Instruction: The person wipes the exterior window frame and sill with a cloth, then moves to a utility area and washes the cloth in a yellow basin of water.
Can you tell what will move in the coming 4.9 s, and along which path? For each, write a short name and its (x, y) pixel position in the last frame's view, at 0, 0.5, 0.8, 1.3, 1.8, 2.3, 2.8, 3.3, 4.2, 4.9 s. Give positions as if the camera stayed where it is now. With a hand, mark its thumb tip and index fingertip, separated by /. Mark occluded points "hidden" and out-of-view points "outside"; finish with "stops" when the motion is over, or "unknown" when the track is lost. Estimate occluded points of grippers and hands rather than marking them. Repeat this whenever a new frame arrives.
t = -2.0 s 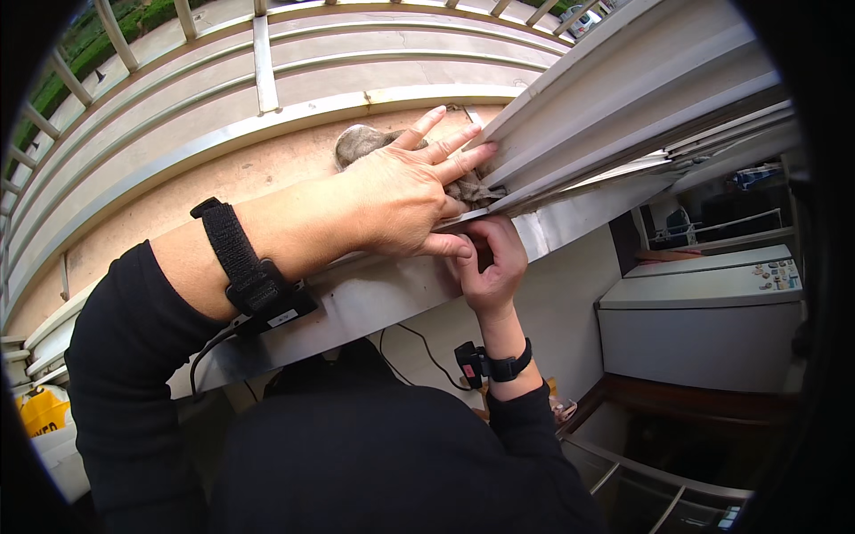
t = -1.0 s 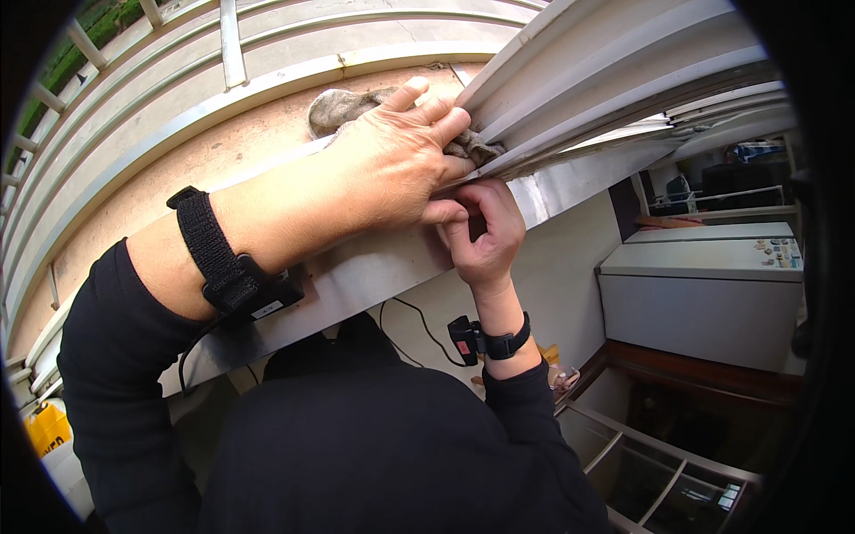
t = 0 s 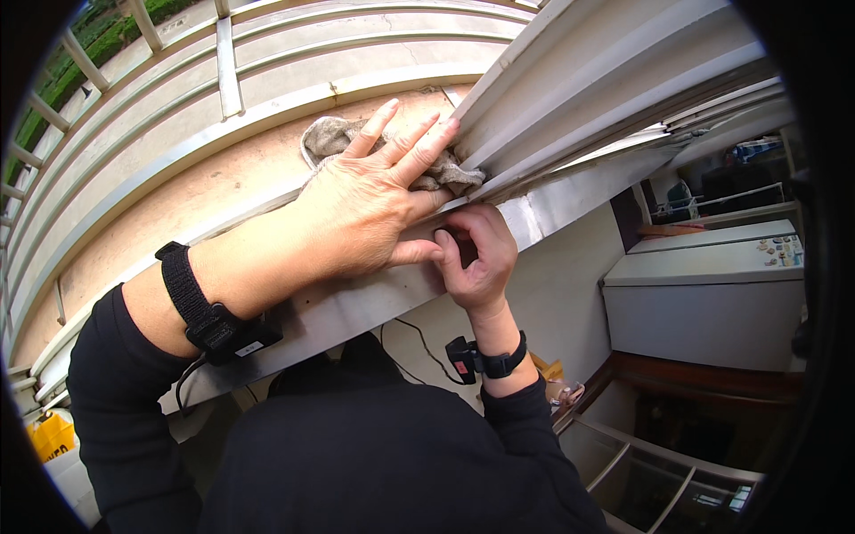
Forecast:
dirty gray cloth: (381, 154) (352, 147) (353, 146) (385, 151) (356, 145) (354, 157) (376, 153) (350, 144) stops
left hand: (436, 254)/(441, 191) (446, 229)/(442, 196) (433, 229)/(427, 200) (433, 256)/(448, 189) (449, 231)/(438, 193) (365, 272)/(344, 235) (425, 260)/(430, 197) (432, 222)/(440, 195) (375, 278)/(365, 231) (410, 258)/(396, 216)

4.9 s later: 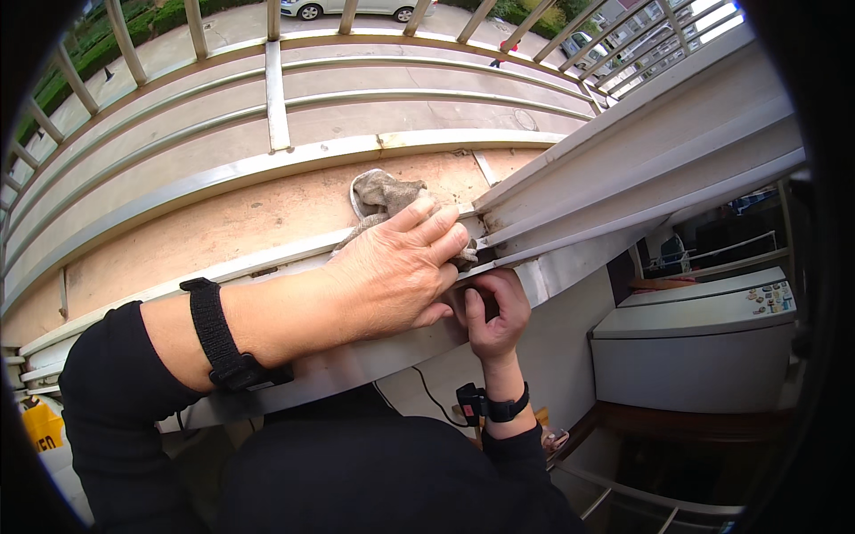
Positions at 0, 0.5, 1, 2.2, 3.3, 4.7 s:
dirty gray cloth: (394, 204) (396, 203) (407, 197) (399, 188) (367, 232) (405, 215)
left hand: (438, 311)/(430, 272) (425, 295)/(415, 273) (468, 269)/(452, 242) (474, 264)/(465, 217) (369, 288)/(381, 246) (377, 236)/(411, 223)

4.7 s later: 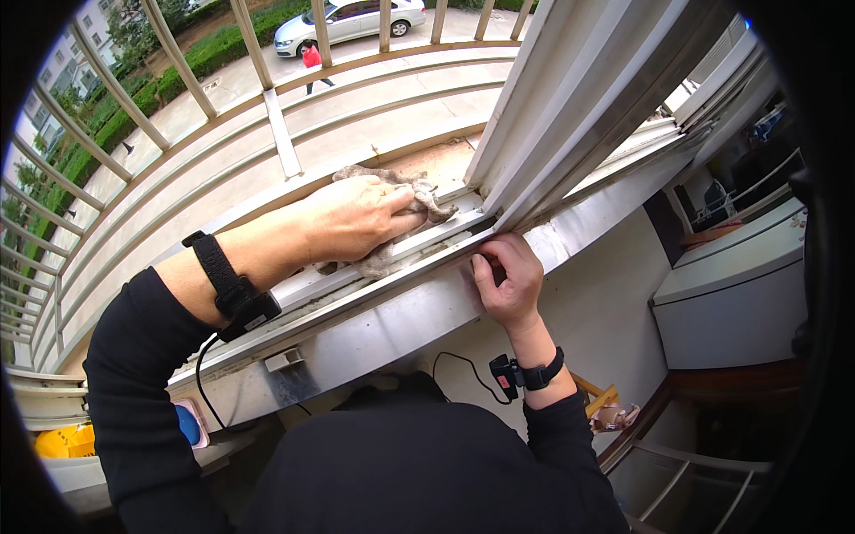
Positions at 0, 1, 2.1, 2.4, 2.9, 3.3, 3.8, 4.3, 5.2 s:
dirty gray cloth: (407, 207) (438, 218) (437, 215) (441, 214) (440, 217) (446, 213) (456, 191) (454, 198) (465, 184)
left hand: (386, 230)/(416, 213) (475, 189)/(459, 175) (470, 192)/(460, 175) (471, 182)/(463, 170) (468, 192)/(472, 171) (477, 173)/(465, 170) (465, 179)/(483, 146) (472, 184)/(469, 168) (467, 176)/(473, 171)

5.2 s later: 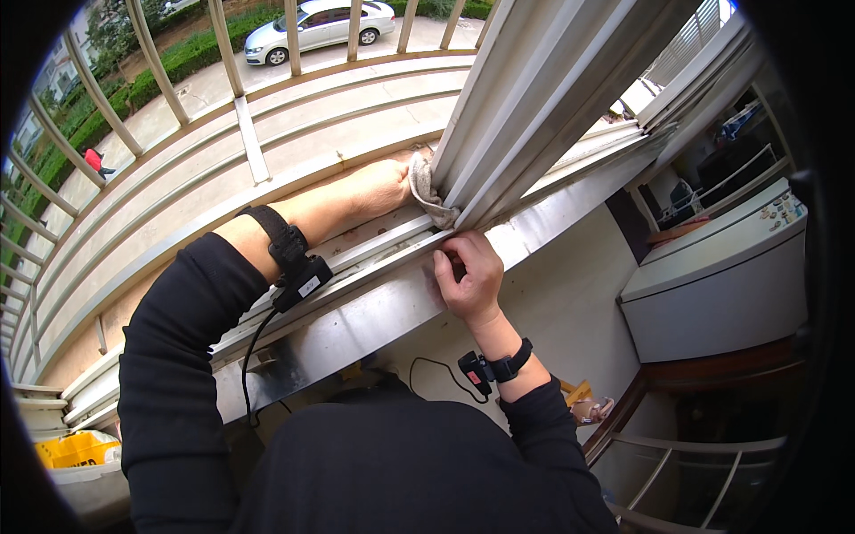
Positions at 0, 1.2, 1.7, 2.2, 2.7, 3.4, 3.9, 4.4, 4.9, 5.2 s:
dirty gray cloth: (426, 187) (438, 187) (300, 229) (170, 295) (182, 289) (235, 270) (230, 272) (326, 224) (187, 271) (229, 256)
left hand: (428, 179)/(434, 175) (432, 190)/(431, 168) (274, 258)/(293, 222) (149, 333)/(157, 309) (168, 318)/(181, 296) (225, 283)/(234, 253) (227, 283)/(239, 252) (312, 233)/(323, 205) (173, 305)/(177, 263) (222, 274)/(233, 238)

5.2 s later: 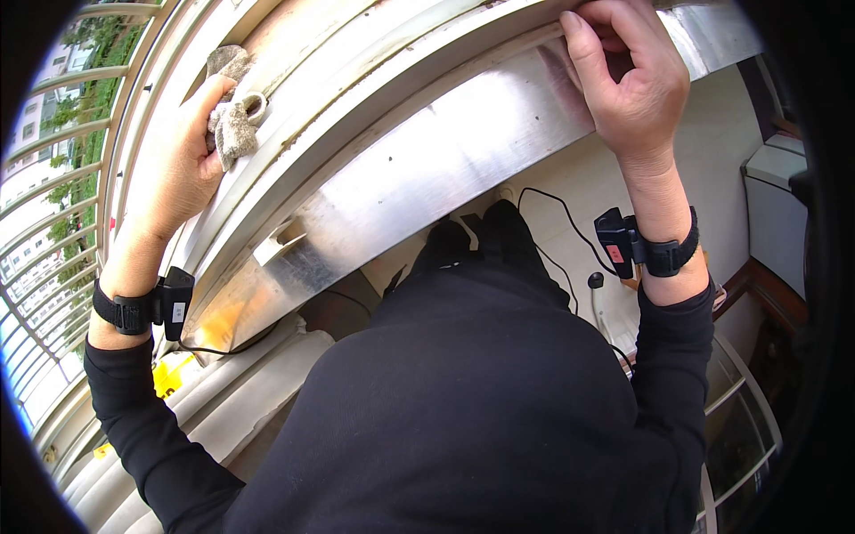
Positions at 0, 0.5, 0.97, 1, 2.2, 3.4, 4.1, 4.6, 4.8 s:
dirty gray cloth: (234, 109) (288, 69) (309, 55) (280, 69) (94, 298) (231, 131) (107, 81) (288, 86) outside
left hand: (232, 136)/(230, 86) (299, 79)/(300, 34) (309, 84)/(304, 34) (289, 100)/(285, 53) (71, 331)/(54, 320) (209, 131)/(220, 144) (102, 195)/(75, 133) (216, 303)/(199, 290) (218, 302)/(199, 291)
right hand: (573, 18)/(588, 24) (570, 16)/(585, 26) (580, 21)/(589, 32) (580, 21)/(589, 33) (622, 35)/(612, 23) (595, 24)/(590, 17) unknown

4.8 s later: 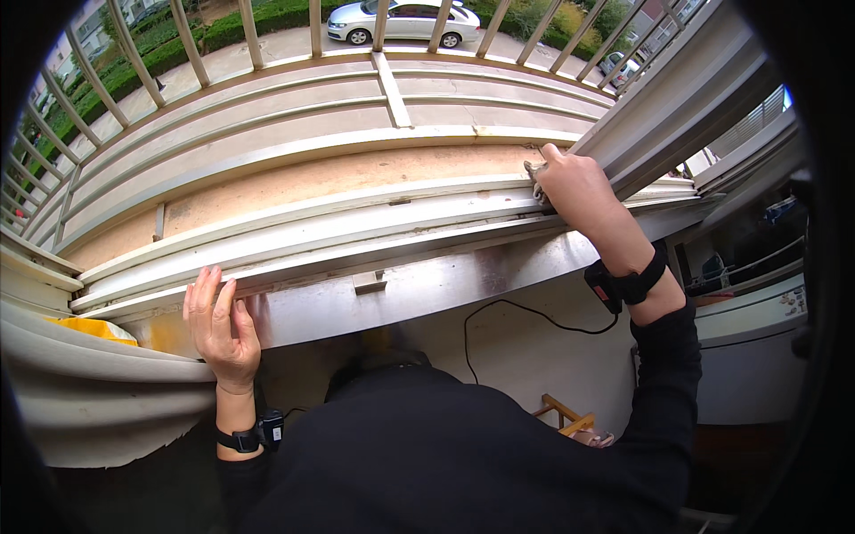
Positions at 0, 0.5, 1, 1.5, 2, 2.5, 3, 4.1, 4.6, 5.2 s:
dirty gray cloth: (538, 180) (416, 188) (559, 206) (550, 227) (519, 237) (556, 239) (544, 254) (479, 266) (554, 255) (390, 280)
left hand: (233, 303)/(231, 280) (233, 304)/(228, 279) (231, 307)/(225, 281) (229, 317)/(220, 289) (231, 318)/(225, 294) (233, 318)/(228, 297) (232, 320)/(227, 299) (238, 320)/(234, 298) (237, 319)/(232, 297) (252, 318)/(246, 299)
right hand: (553, 182)/(549, 179) (436, 202)/(444, 202) (574, 229)/(568, 207) (553, 243)/(551, 214) (531, 244)/(511, 217) (568, 237)/(558, 217) (548, 241)/(546, 229) (490, 278)/(480, 244) (554, 254)/(560, 234) (413, 279)/(406, 255)

